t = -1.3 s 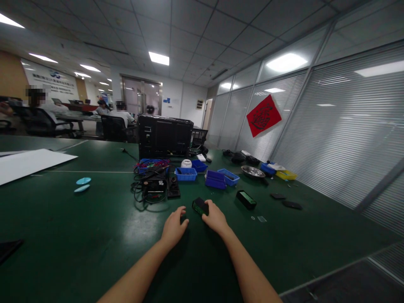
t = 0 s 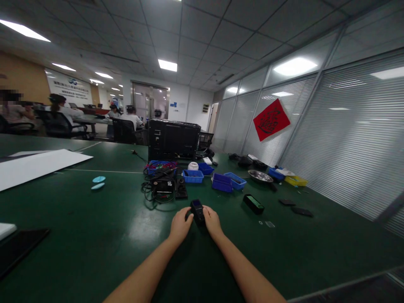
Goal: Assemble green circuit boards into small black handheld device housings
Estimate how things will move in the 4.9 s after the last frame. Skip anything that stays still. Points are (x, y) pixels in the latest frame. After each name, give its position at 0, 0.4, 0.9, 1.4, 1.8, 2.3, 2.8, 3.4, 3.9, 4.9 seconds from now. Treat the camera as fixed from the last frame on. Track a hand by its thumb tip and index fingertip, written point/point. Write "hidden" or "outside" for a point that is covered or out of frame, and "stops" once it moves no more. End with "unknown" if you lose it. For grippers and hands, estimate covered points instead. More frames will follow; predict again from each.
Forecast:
black handheld device housing: (198, 211) (194, 212) (194, 212) (191, 213) (191, 212) (182, 212) (162, 218) (119, 215) (108, 212) (154, 216)
left hand: (191, 215)/(191, 208) (194, 215)/(190, 207) (193, 215)/(190, 207) (189, 216)/(188, 207) (190, 215)/(187, 207) (184, 220)/(177, 206) (164, 226)/(155, 211) (123, 219)/(109, 212) (116, 213)/(92, 207) (157, 221)/(148, 209)
right hand: (205, 208)/(200, 206) (202, 209)/(198, 210) (202, 209)/(197, 212) (201, 213)/(195, 211) (198, 217)/(193, 211) (203, 220)/(197, 216) (205, 219)/(200, 219) (208, 216)/(204, 216) (217, 210)/(213, 208) (209, 214)/(204, 215)

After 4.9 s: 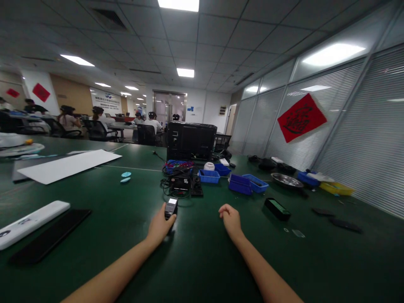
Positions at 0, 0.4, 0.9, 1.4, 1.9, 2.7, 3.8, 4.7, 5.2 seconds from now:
black handheld device housing: (171, 209) (200, 210) (206, 209) (236, 207) (241, 209) (253, 199) (219, 212) (219, 222) (220, 223)
left hand: (174, 214)/(165, 203) (203, 214)/(195, 204) (196, 211)/(196, 205) (199, 213)/(199, 209) (200, 214)/(200, 211) (201, 215)/(201, 213) (201, 215)/(202, 213) (213, 227)/(213, 205) (212, 226)/(212, 206)
right hand: (225, 213)/(220, 213) (222, 212)/(216, 211) (207, 219)/(213, 201) (237, 214)/(245, 204) (248, 202)/(251, 206) (252, 200)/(257, 203) (222, 215)/(221, 210) (241, 209)/(245, 213) (240, 205)/(243, 206)

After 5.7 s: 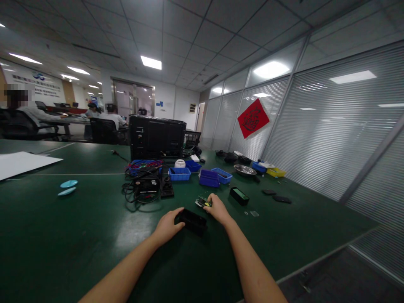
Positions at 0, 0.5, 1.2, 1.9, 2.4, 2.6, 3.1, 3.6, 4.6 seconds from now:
black handheld device housing: (191, 221) (191, 221) (190, 220) (189, 221) (189, 219) (190, 219) (190, 220) (200, 203) (200, 204)
green circuit board: (203, 203) (203, 205) (194, 202) (192, 211) (191, 214) (190, 216) (190, 217) hidden hidden
right hand: (205, 208)/(208, 202) (205, 209)/(207, 202) (202, 207)/(198, 199) (198, 218)/(195, 209) (196, 221)/(193, 211) (196, 214)/(193, 210) (195, 223)/(194, 214) (199, 212)/(202, 198) (204, 212)/(205, 204)

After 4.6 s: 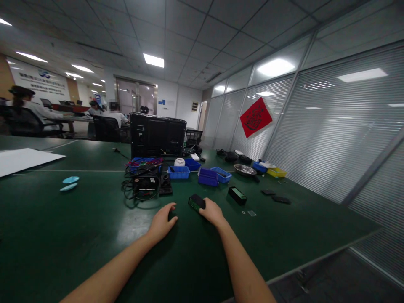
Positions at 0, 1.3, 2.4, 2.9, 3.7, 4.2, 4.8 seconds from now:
black handheld device housing: (198, 203) (198, 202) (169, 206) (154, 210) (89, 208) (83, 206) (91, 209)
left hand: (175, 218)/(176, 205) (175, 215)/(176, 204) (171, 214)/(163, 198) (155, 219)/(149, 203) (92, 212)/(82, 204) (90, 210)/(75, 207) (92, 215)/(82, 209)
right hand: (201, 210)/(202, 203) (198, 207)/(208, 196) (187, 215)/(182, 203) (191, 210)/(187, 205) (188, 212)/(184, 211) stops

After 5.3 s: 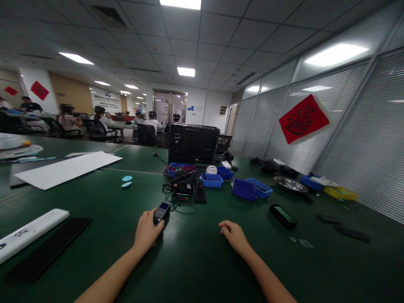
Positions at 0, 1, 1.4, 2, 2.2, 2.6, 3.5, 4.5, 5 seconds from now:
black handheld device housing: (162, 214) (218, 221) (236, 217) (246, 212) (254, 206) (223, 228) (216, 233) (216, 233) (214, 230)
left hand: (162, 220)/(157, 209) (208, 244)/(216, 224) (206, 241)/(215, 232) (205, 241)/(215, 234) (207, 241)/(216, 235) (208, 238)/(205, 212) (207, 240)/(210, 223) (206, 240)/(209, 223) (205, 237)/(205, 218)
right hand: (224, 227)/(218, 226) (216, 227)/(221, 213) (236, 221)/(246, 212) (244, 218)/(251, 215) (250, 211)/(258, 206) (229, 221)/(226, 226) (242, 219)/(243, 212) (250, 216)/(248, 214) (242, 221)/(246, 214)

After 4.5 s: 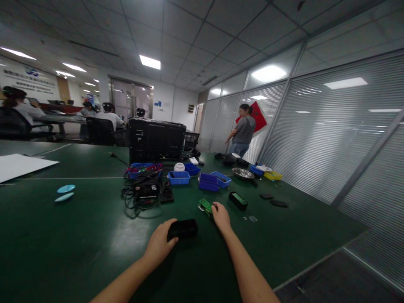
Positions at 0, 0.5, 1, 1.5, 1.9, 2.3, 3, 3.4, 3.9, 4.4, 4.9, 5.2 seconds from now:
black handheld device housing: (183, 229) (181, 227) (181, 226) (181, 226) (181, 227) (181, 225) (181, 224) (184, 219) (185, 214) (186, 215) (182, 214) (176, 217)
green circuit board: (206, 207) (206, 206) (204, 203) (185, 210) (182, 220) (182, 221) (181, 222) (184, 215) hidden hidden hidden hidden
left hand: (173, 239)/(176, 221) (172, 236)/(172, 217) (172, 235)/(172, 216) (172, 236)/(173, 215) (172, 236)/(172, 214) (172, 236)/(173, 214) (170, 232)/(171, 214) (169, 229)/(171, 216) (169, 231)/(172, 218) (168, 228)/(169, 215) (168, 228)/(169, 215) (165, 226)/(166, 213)
right hand: (213, 206)/(212, 204) (207, 211)/(210, 205) (206, 207)/(208, 203) (191, 218)/(188, 207) (189, 228)/(185, 215) (187, 228)/(184, 216) (187, 230)/(184, 216) (186, 223)/(188, 216) (188, 224)/(189, 214) (189, 222)/(190, 210) (186, 223)/(187, 213) (172, 233)/(175, 217)

